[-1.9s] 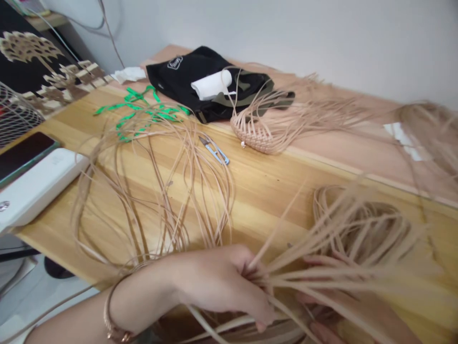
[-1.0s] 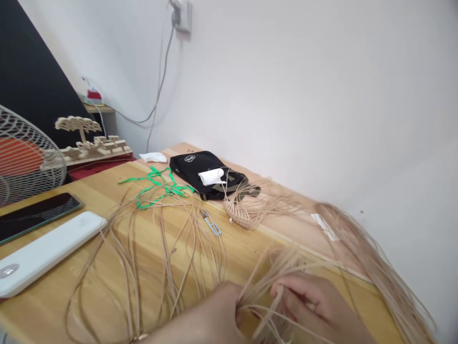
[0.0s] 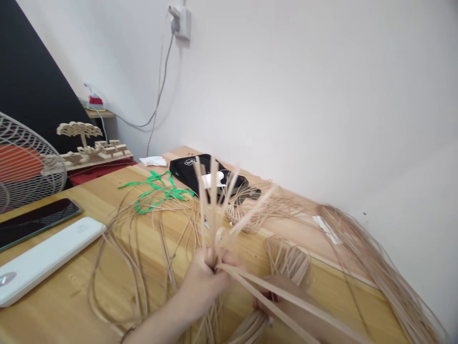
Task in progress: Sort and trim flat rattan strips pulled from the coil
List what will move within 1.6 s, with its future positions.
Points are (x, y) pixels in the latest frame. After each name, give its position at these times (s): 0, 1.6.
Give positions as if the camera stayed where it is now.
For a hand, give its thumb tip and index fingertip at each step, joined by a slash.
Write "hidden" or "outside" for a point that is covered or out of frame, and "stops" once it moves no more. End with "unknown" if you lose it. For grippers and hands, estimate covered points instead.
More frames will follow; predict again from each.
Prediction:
bunch of loose flat rattan strips: (215, 263) (199, 255)
tied coil of rattan strips: (279, 282) (280, 300)
left hand: (242, 269)/(235, 274) (226, 257)/(221, 254)

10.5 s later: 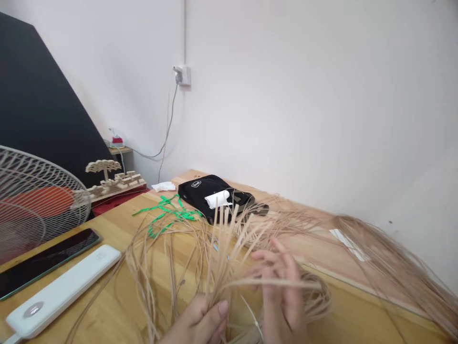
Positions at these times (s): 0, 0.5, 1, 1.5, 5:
bunch of loose flat rattan strips: hidden (194, 264) (184, 265) (173, 268) (93, 273)
right hand: (269, 265)/(270, 246) (204, 288)/(194, 285) (193, 292)/(179, 308) (175, 291)/(183, 311) (302, 217)/(321, 240)

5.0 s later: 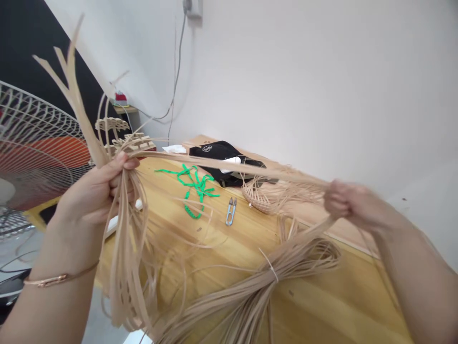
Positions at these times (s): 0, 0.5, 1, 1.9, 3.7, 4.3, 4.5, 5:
bunch of loose flat rattan strips: (127, 205) (144, 203) (201, 197) (157, 210) (86, 251) (161, 212) (166, 216) (157, 214)
left hand: (127, 160)/(128, 168) (160, 168)/(156, 174) unknown

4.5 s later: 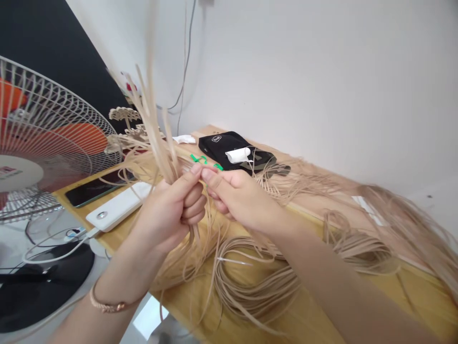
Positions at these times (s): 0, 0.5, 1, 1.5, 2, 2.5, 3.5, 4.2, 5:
bunch of loose flat rattan strips: (182, 196) (173, 195) (183, 193) (157, 217) (178, 237) (203, 216) (187, 184) (190, 175) (183, 173)
blue thread snips: (243, 198) (243, 198) (243, 198) (243, 198) (243, 198) (243, 198) (240, 201) (264, 208) (229, 242)
left hand: (206, 163)/(198, 189) (169, 156)/(181, 164) (201, 174)/(199, 185) (176, 194)/(167, 207) (142, 194)/(149, 237) (221, 200)/(223, 210) (191, 157)/(195, 171) (194, 148)/(198, 163) (186, 152)/(194, 168)
right hand: (198, 171)/(221, 197) (218, 198)/(236, 220) (225, 189)/(238, 209) (250, 181)/(258, 202) (241, 188)/(250, 209) (217, 205)/(229, 225) (238, 201)/(244, 203) (259, 203)/(260, 213) (239, 237)/(211, 256)

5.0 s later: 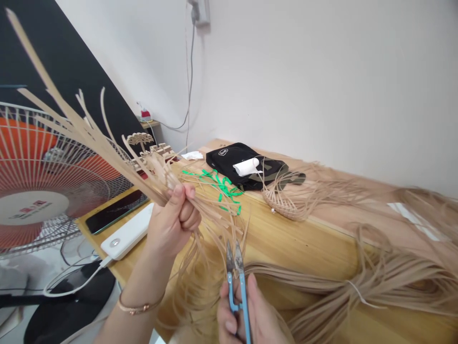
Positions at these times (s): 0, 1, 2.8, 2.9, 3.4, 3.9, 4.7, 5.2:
bunch of loose flat rattan strips: (182, 205) (190, 208) (162, 221) (161, 221) (140, 251) (210, 268) (126, 245) hidden
tied coil of rattan strips: (340, 291) (340, 291) (340, 291) (340, 291) (340, 291) (338, 302) (344, 284) outside
blue thread snips: (237, 285) (231, 270) (263, 214) (263, 213) (270, 220) stops
left hand: (184, 183)/(194, 198) (186, 192)/(197, 205) unknown
right hand: (250, 276)/(219, 297) (241, 259)/(214, 268) (264, 221)/(266, 219) (265, 221)/(267, 219) (299, 247)/(293, 258) (254, 305)/(240, 301) (382, 289)/(354, 281) outside

